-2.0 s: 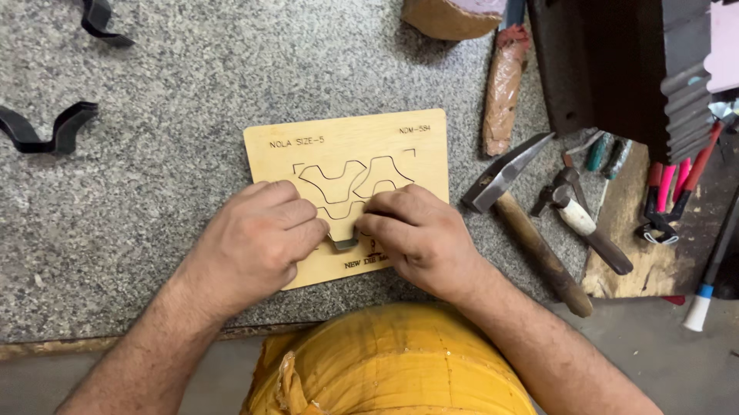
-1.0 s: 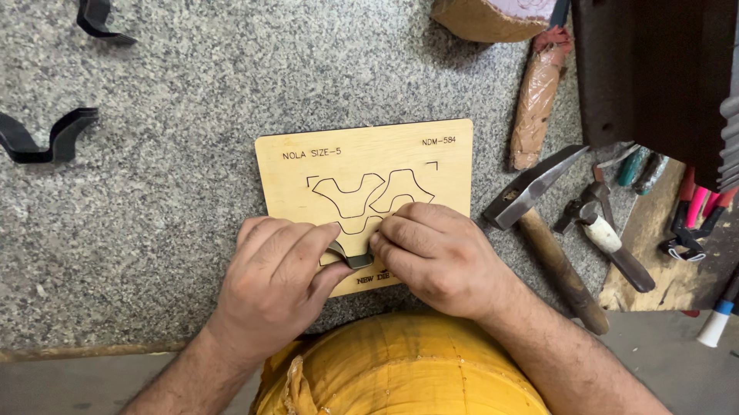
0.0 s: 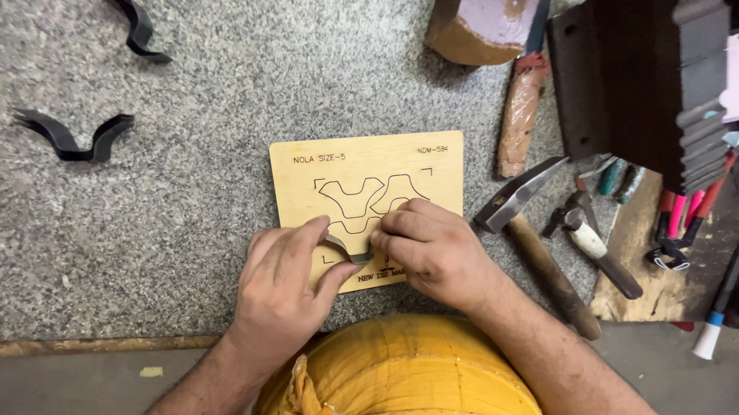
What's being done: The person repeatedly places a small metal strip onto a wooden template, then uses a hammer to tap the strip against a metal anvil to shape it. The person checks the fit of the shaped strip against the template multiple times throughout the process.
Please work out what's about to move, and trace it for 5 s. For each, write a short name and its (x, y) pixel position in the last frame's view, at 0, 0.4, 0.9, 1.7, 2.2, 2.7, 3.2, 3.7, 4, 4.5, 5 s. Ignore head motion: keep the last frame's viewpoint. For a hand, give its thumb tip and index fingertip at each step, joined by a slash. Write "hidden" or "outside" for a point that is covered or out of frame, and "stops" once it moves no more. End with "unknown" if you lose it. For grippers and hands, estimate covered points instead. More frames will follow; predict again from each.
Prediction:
V-shaped bent steel strip: (358, 257) (358, 262) (252, 228) (48, 163) hidden hidden hidden hidden hidden hidden hidden
stack of wavy dark steel strips: (139, 28) (139, 28) (139, 28) (139, 28) outside (191, 71) (182, 86) (202, 71) (289, 192) (352, 178) (352, 174)
left hand: (357, 269)/(324, 221) (356, 281)/(353, 249) (158, 220)/(156, 221) (84, 201)/(43, 159) (164, 5)/outside (201, 93)/(176, 44) (265, 171)/(223, 112) (199, 77)/(213, 59) (272, 158)/(287, 130) (330, 176)/(310, 149) (362, 232)/(329, 203)
right hand: (393, 251)/(371, 235) (405, 253)/(409, 225) (414, 252)/(416, 233) (416, 257)/(418, 234) (418, 255)/(420, 234) (419, 261)/(419, 241) (440, 275)/(459, 251) (443, 271)/(456, 247) (446, 270)/(456, 250) (445, 266)/(453, 249) (398, 212)/(405, 171)

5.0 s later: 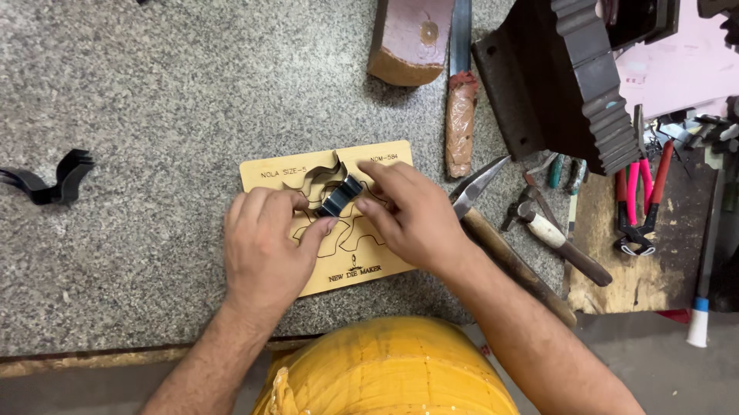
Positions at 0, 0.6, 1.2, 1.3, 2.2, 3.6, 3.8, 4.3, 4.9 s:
stack of wavy dark steel strips: (321, 176) (335, 168) (330, 99) stops
single wavy steel strip: (341, 195) (351, 232) (372, 247) (374, 248) (376, 234) stops
left hand: (335, 226)/(303, 201) (321, 178)/(316, 178) (350, 212)/(341, 180) (358, 265)/(352, 220) (361, 240)/(369, 229) (362, 243)/(373, 230) (362, 250)/(370, 234) (365, 257)/(369, 238) (367, 256)/(369, 239)
right hand: (363, 205)/(365, 169) (362, 239)/(363, 217) (385, 250)/(392, 222) (389, 259)/(401, 220) (434, 278)/(439, 264) (434, 276)/(439, 260) stops

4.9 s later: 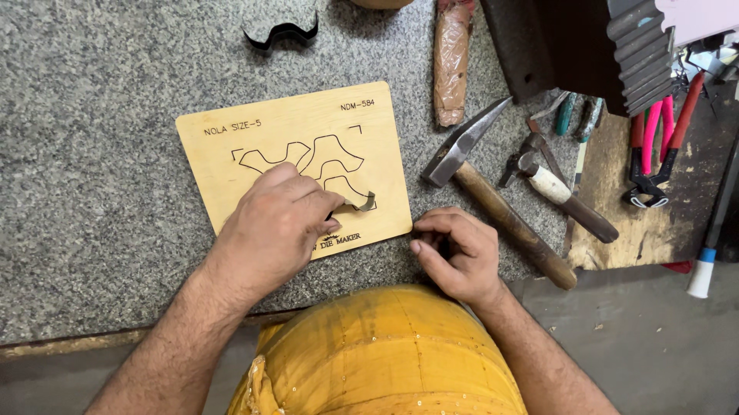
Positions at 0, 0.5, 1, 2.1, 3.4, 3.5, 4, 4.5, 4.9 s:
single wavy steel strip: (349, 204) (350, 205) (351, 207) (352, 204) (430, 208) (486, 165) (568, 19) (590, 14) (586, 14)
small hammer with white-taped handle: (561, 196) (561, 196) (561, 196) (561, 196) (561, 196) (559, 203) (662, 198) (651, 83) (682, 84)
left hand: (337, 228)/(339, 208) (336, 223)/(342, 204) (327, 215)/(344, 200) (323, 214)/(344, 198) (435, 224)/(437, 192) (487, 182)/(489, 155) (558, 30)/(549, 39) (571, 27)/(554, 34) (572, 15)/(560, 22)
right hand: (417, 243)/(421, 225) (417, 244)/(421, 226) (417, 244)/(421, 226) (418, 244)/(422, 227) (578, 224)/(612, 200) (567, 228)/(595, 205) (691, 239)/(662, 216) (683, 154)/(712, 87) (720, 147)/outside

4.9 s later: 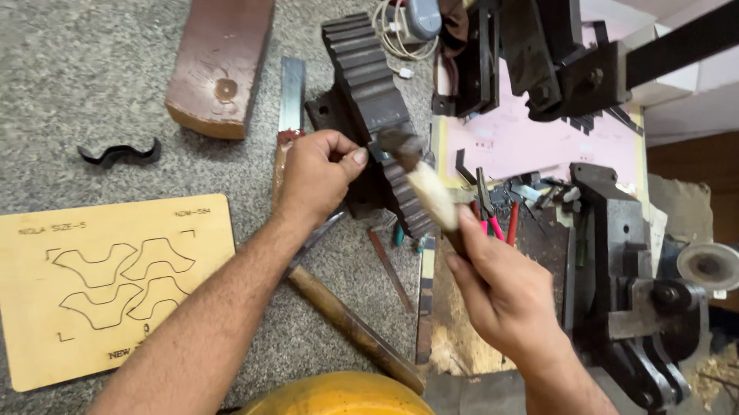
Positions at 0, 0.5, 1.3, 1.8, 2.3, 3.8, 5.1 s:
single wavy steel strip: (376, 152) (374, 148) (371, 155) (180, 322) (166, 318) (164, 300) (174, 295)
small hammer with white-taped handle: (439, 205) (437, 197) (455, 222) (401, 292) (388, 288) stops
left hand: (365, 152)/(360, 156) (362, 151)/(356, 157) (356, 158)/(353, 162) (174, 327)/(168, 318) (154, 323)/(149, 315) (148, 306)/(146, 298) (157, 299)/(156, 291)
right hand: (451, 256)/(464, 207) (451, 249)/(457, 205) (454, 278)/(469, 231) (416, 333)/(423, 299) (334, 378)/(333, 362) (287, 354)/(287, 346) (291, 350)/(295, 342)

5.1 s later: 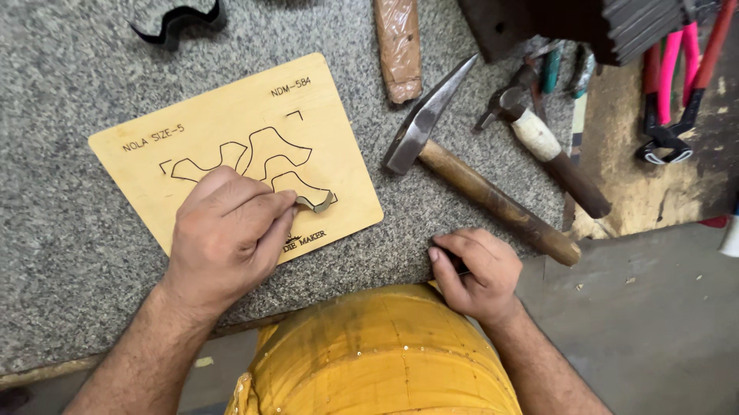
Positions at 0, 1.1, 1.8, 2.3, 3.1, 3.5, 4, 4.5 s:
single wavy steel strip: (307, 202) (516, 214) (546, 73) outside outside outside outside outside
large cross-peen hammer with wooden handle: (476, 186) (504, 231) (720, 237) (702, 171) (706, 177) (682, 151) (689, 156) (688, 163)
left hand: (290, 208)/(289, 199) (517, 216)/(504, 228) (548, 63)/(541, 49) outside outside outside outside outside
right hand: (433, 247)/(437, 239) (529, 273)/(552, 232) (724, 307)/(693, 252) (698, 275)/(727, 205) (711, 272)/outside (691, 264)/outside (704, 265)/outside (698, 268)/outside

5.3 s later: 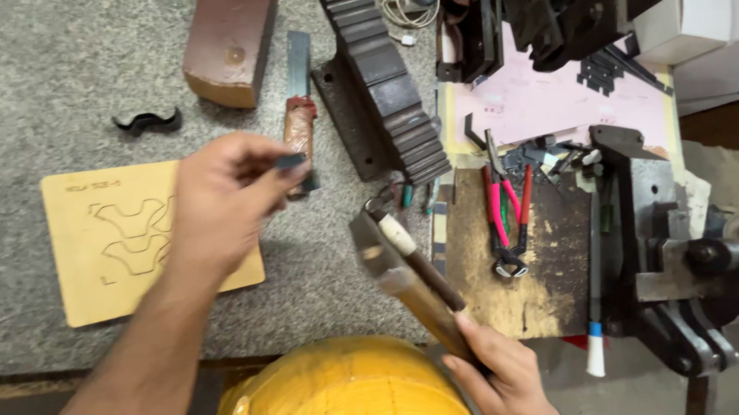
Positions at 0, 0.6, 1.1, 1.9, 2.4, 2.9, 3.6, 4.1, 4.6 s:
single wavy steel strip: (298, 171) (153, 258) (173, 256) (187, 248) (188, 250) (189, 252) (162, 254) (165, 256) (160, 260)
large cross-peen hammer with wooden handle: (418, 300) (338, 290) (339, 280) stops
left hand: (298, 171)/(293, 161) (144, 268)/(144, 246) (163, 267)/(161, 253) (170, 258)/(180, 241) (173, 256)/(177, 244) (177, 256)/(179, 250) (141, 280)/(148, 231) (141, 270)/(147, 246) (142, 285)/(133, 257)
right hand: (450, 358)/(464, 316) (357, 316)/(364, 291) (319, 286)/(330, 258) (326, 306)/(329, 300) (327, 306)/(329, 301) (288, 307)/(291, 296) (212, 265)/(182, 257) (209, 264)/(183, 258) (180, 262)/(173, 247)

